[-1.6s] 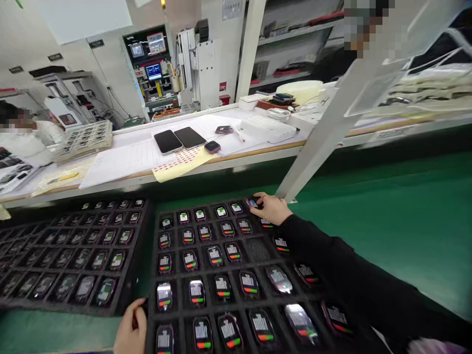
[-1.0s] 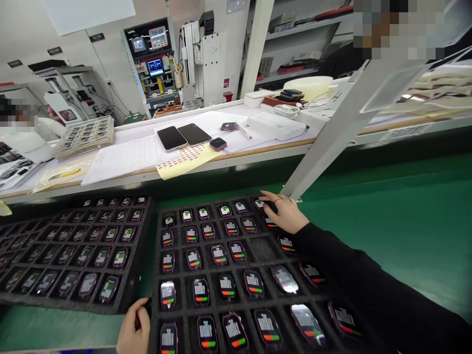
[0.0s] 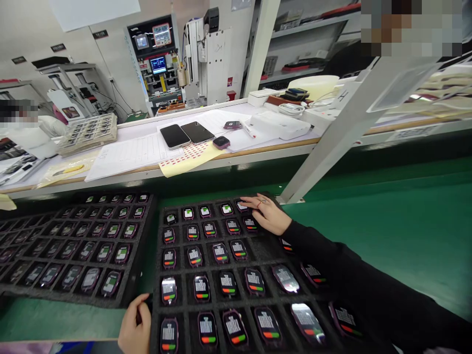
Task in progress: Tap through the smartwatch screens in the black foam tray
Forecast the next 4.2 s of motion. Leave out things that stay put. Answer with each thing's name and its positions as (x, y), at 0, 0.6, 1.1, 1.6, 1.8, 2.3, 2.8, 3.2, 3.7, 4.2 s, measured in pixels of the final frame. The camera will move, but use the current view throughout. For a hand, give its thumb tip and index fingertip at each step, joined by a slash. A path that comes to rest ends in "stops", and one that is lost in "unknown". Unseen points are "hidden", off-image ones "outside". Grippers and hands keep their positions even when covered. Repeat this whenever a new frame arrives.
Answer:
right hand: (253, 212)/(238, 204) (241, 213)/(224, 204) (232, 217)/(213, 206) (229, 215)/(212, 203) (237, 217)/(219, 202) (237, 217)/(218, 202) (229, 218)/(210, 203) (215, 223)/(197, 208) (205, 224)/(185, 210) (194, 223)/(179, 216)

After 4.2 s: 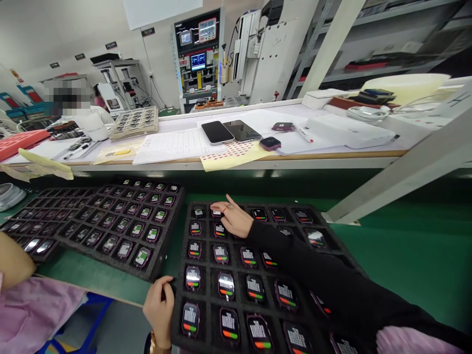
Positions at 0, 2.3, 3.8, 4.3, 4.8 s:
black foam tray of smartwatches: (267, 268) (257, 248) (259, 249) (259, 248) (261, 245)
left hand: (163, 283)/(170, 279) (181, 270)/(176, 253) (189, 281)/(175, 252) (194, 278)/(191, 257) (189, 278)/(184, 255)
right hand: (224, 219)/(209, 210) (354, 278)/(342, 262) (246, 313)/(230, 295) (232, 286)/(222, 266) (258, 286)/(246, 263)

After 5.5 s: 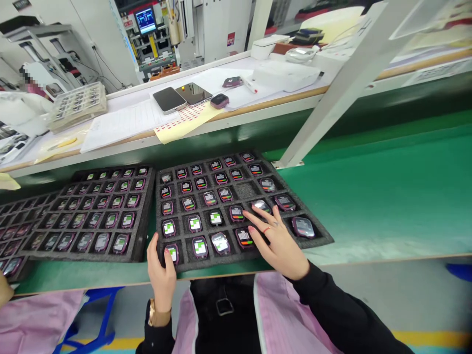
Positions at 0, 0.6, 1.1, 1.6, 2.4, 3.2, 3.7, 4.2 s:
right hand: (250, 229)/(239, 212) (271, 252)/(254, 238) (257, 235)/(246, 219) (280, 234)/(270, 217) (309, 246)/(292, 229) (319, 213)/(299, 201) (303, 215)/(283, 201) (287, 217)/(268, 204)

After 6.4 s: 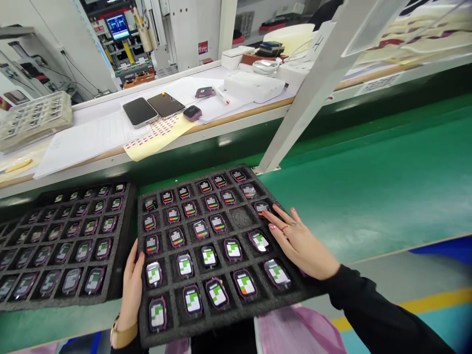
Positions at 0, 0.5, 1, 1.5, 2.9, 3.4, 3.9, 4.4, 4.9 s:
black foam tray of smartwatches: (220, 239) (221, 239) (219, 239) (220, 239) (221, 240) (222, 240) (225, 246) (232, 251) (232, 251)
left hand: (143, 251)/(140, 239) (147, 247)/(141, 234) (145, 246)/(140, 233) (148, 247)/(140, 233) (146, 248)/(141, 234) (144, 248)/(140, 235) (146, 253)/(142, 240) (151, 241)/(146, 225) (156, 236)/(145, 221)
right hand: (271, 227)/(258, 212) (234, 241)/(221, 227) (224, 243)/(214, 234) (211, 252)/(200, 235) (196, 259)/(183, 241) (223, 236)/(215, 229) (246, 239)/(245, 243) (207, 232)/(189, 213) (197, 245)/(177, 229)

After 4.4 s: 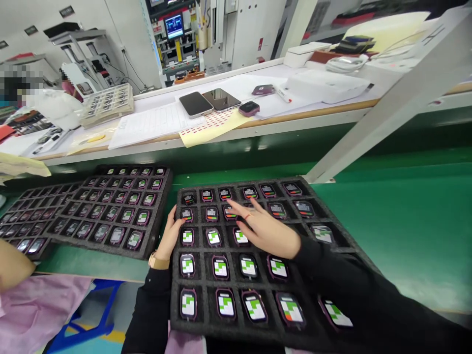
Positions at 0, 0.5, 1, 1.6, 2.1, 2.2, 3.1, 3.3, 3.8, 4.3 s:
right hand: (242, 221)/(226, 200) (228, 232)/(210, 213) (247, 235)/(229, 209) (279, 233)/(271, 206) (303, 230)/(307, 200) (312, 228)/(316, 198) (303, 199)/(294, 178) (292, 203)/(282, 178) (268, 205)/(254, 185) (253, 206)/(238, 187)

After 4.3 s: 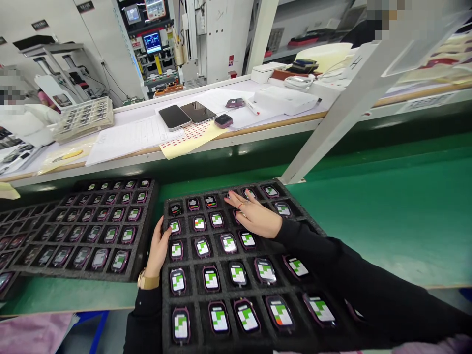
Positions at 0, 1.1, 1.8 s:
right hand: (238, 213)/(222, 195) (197, 222)/(180, 203) (175, 214)/(166, 198)

